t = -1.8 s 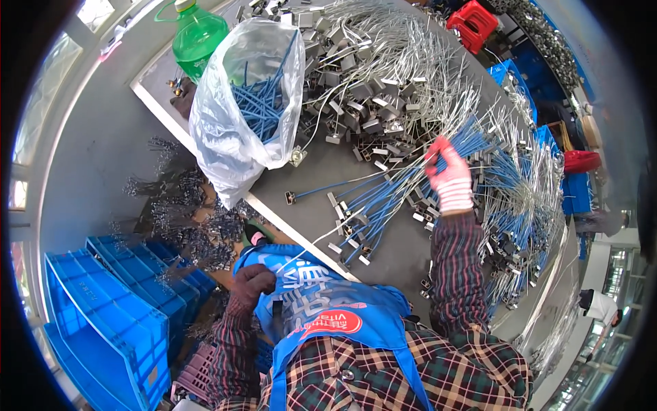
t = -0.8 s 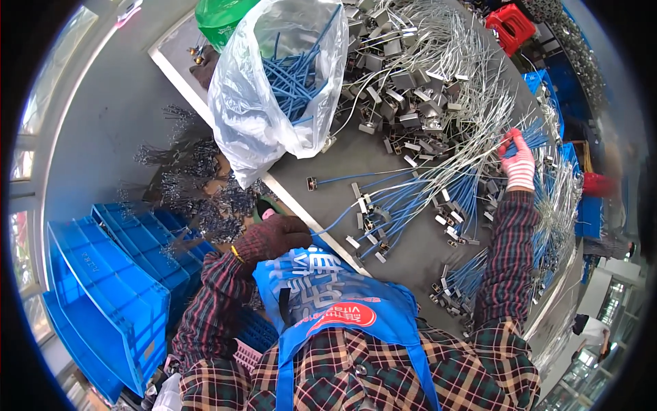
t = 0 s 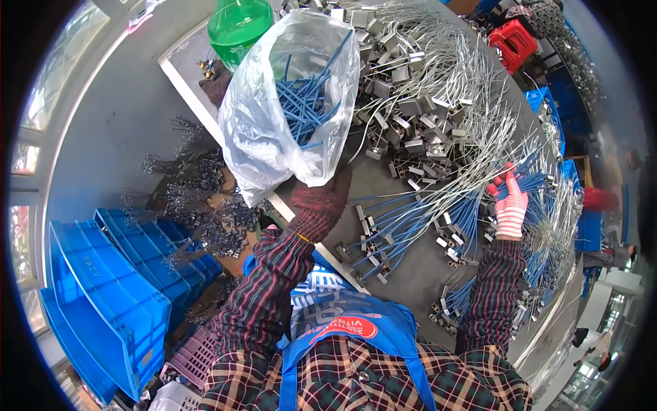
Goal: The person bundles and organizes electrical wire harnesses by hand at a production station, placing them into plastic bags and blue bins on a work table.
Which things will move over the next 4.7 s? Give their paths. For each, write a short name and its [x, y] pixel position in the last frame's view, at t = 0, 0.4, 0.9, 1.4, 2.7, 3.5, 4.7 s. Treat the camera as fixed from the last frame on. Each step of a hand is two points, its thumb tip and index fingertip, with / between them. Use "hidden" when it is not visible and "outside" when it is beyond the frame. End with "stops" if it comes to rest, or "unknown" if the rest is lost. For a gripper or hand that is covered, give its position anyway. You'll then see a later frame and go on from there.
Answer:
bunch of short blue sleeves: [521, 182] [471, 175] [394, 168] [441, 166] [419, 210] [435, 197] [417, 173]
silver wire with metal end: [364, 134] [366, 150] [336, 215] [341, 222] [373, 235] hidden hidden
left hand: [353, 180]/[340, 162] [358, 203]/[362, 198] [291, 272]/[290, 281] [253, 306]/[252, 309] [295, 279]/[294, 282] [387, 163]/[375, 148] [259, 313]/[258, 315]
right hand: [512, 174]/[511, 167] [460, 172]/[449, 175] [372, 179]/[357, 178] [426, 159]/[418, 151] [397, 217]/[387, 217] [417, 203]/[409, 199] [397, 179]/[385, 175]

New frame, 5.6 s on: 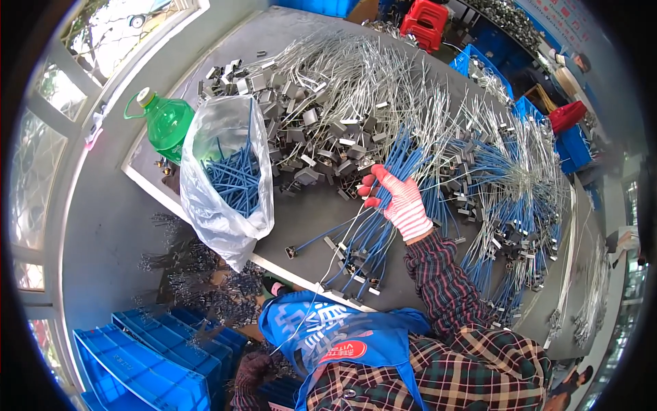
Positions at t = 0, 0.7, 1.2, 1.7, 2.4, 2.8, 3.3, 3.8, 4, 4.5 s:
bunch of short blue sleeves: [397, 167] [423, 176] [386, 228] [381, 232] [329, 222] [373, 183] [393, 166] [400, 170] [401, 174] [438, 169]
silver wire with metal end: [333, 262] [350, 262] [362, 248] hidden hidden hidden hidden hidden hidden hidden
silver wire with metal end: hidden hidden hidden hidden [313, 208] [318, 263] [320, 264] [327, 265] [337, 260] [362, 240]
left hand: [267, 360]/[270, 364] [268, 353]/[269, 358] [320, 296]/[319, 295] [358, 236]/[336, 215] [309, 287]/[307, 293] [279, 366]/[279, 373] [266, 357]/[268, 365] [271, 354]/[275, 361] [276, 342]/[279, 349] [295, 309]/[294, 316]
right hand: [382, 168]/[376, 169] [413, 179]/[405, 180] [369, 241]/[364, 240] [376, 247]/[376, 251] [315, 235]/[302, 238] [348, 186]/[341, 188] [374, 165]/[367, 165] [383, 169]/[375, 170] [384, 178]/[379, 181] [427, 163]/[413, 160]

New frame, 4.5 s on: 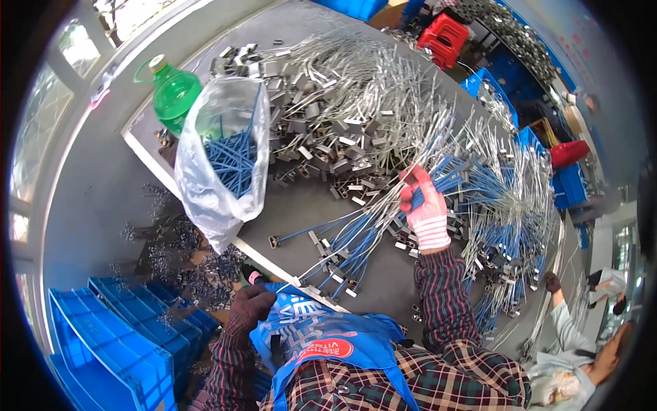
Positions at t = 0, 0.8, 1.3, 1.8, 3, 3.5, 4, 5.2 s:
bunch of short blue sleeves: [434, 182] [372, 217] [384, 221] [387, 251] [397, 202] [352, 201] [377, 181] [410, 195]
silver wire with metal end: hidden hidden hidden hidden [338, 170] [338, 187] [310, 253] [335, 256]
left hand: [271, 298]/[270, 305] [307, 304]/[311, 302] [314, 277]/[317, 269] [349, 245]/[341, 233] [337, 211]/[335, 209] [310, 250]/[308, 261] [246, 351]/[247, 355] [249, 337]/[250, 342]
right hand: [424, 174]/[411, 169] [352, 231]/[350, 236] [360, 231]/[358, 238] [383, 249]/[373, 261] [384, 214]/[372, 210] [338, 207]/[327, 209] [358, 184]/[347, 182] [397, 198]/[388, 201]

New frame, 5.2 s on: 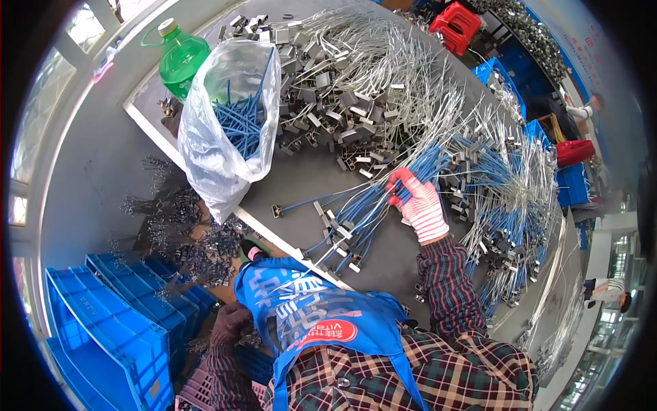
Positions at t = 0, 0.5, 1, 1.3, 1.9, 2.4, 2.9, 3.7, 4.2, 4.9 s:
bunch of short blue sleeves: [419, 171] [370, 217] [410, 219] [408, 214] [388, 217] [395, 210] [452, 207] hidden hidden [512, 184]
bundle of blue-sleeved wires with metal ends: [385, 203] [385, 203] [385, 203] [385, 203] [405, 190] [422, 186] [461, 190] [379, 169] [373, 178] [517, 149]
blue-sleeved wire with square metal end: [331, 195] [331, 195] [331, 195] [356, 188] hidden hidden hidden hidden hidden hidden
silver wire with metal end: [339, 229] [366, 212] hidden hidden hidden hidden hidden hidden hidden hidden
left hand: [247, 313]/[248, 319] [318, 259]/[318, 246] [329, 230]/[327, 215] [348, 209]/[333, 194] [364, 233]/[356, 215] [374, 247]/[370, 228] [360, 247]/[359, 227] [399, 232]/[388, 173] [405, 210]/[398, 210] [392, 163]/[396, 164]
right hand: [405, 173]/[396, 176] [351, 227]/[348, 232] [395, 228]/[385, 229] [398, 217]/[389, 213] [377, 217]/[367, 211] [380, 213]/[371, 206] [436, 208]/[424, 200] [346, 250]/[347, 234] [344, 259]/[345, 249] [496, 208]/[493, 203]

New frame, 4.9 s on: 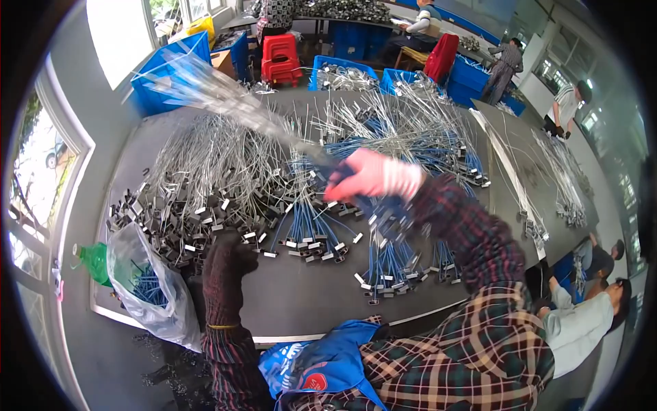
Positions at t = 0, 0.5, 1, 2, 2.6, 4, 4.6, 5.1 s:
bunch of short blue sleeves: [331, 166] [395, 148] [399, 147] [293, 330] [299, 342] [242, 277] [261, 220] [268, 211]
bundle of blue-sleeved wires with metal ends: [300, 144] [382, 138] [387, 140] [325, 143] stops
silver wire with metal end: hidden hidden hidden hidden hidden [186, 243] [240, 301] [239, 307]
left hand: [221, 248]/[235, 241] [248, 299]/[255, 300] [267, 299]/[273, 298] [284, 301]/[291, 302] [290, 324]/[290, 320] [256, 327]/[257, 321] [294, 409]/[294, 410] [285, 408]/[286, 410]
right hand: [330, 199]/[332, 195] [404, 159]/[407, 154] [404, 158]/[411, 154] [285, 341]/[285, 351] [301, 354]/[306, 363] [236, 287]/[236, 291] [251, 223]/[248, 225] [255, 214]/[254, 215]

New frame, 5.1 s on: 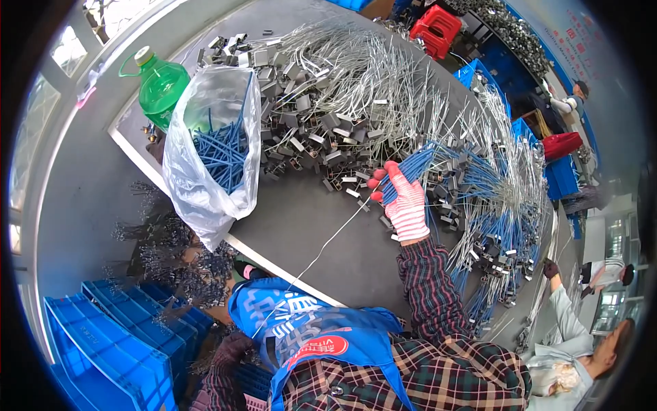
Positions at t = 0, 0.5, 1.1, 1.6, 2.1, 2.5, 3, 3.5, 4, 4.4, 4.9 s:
bunch of short blue sleeves: [407, 174] [378, 214] [353, 243] [376, 227] [346, 216] [321, 242] [378, 187] [362, 210] [356, 248] [383, 223] [368, 215]
silver wire with metal end: [322, 250] [333, 252] [373, 217] [376, 204] stops
silver wire with metal end: hidden hidden hidden hidden [313, 187] [318, 209] [311, 251] [328, 249] [375, 204] hidden hidden
left hand: [255, 349]/[254, 351] [271, 330]/[272, 334] [330, 262]/[327, 254] [357, 171]/[339, 152] [307, 255]/[308, 255] [270, 329]/[271, 343] [245, 358]/[246, 362] [256, 332]/[260, 336] [352, 255]/[334, 231] [349, 190]/[345, 181] [322, 261]/[321, 255]
right hand: [394, 167]/[387, 165] [365, 217]/[356, 214] [346, 254]/[345, 261] [367, 236]/[357, 231] [336, 221]/[325, 221] [310, 250]/[299, 252] [367, 185]/[359, 180] [346, 218]/[339, 216] [350, 263]/[348, 268] [374, 230]/[366, 231] [361, 216]/[352, 212]

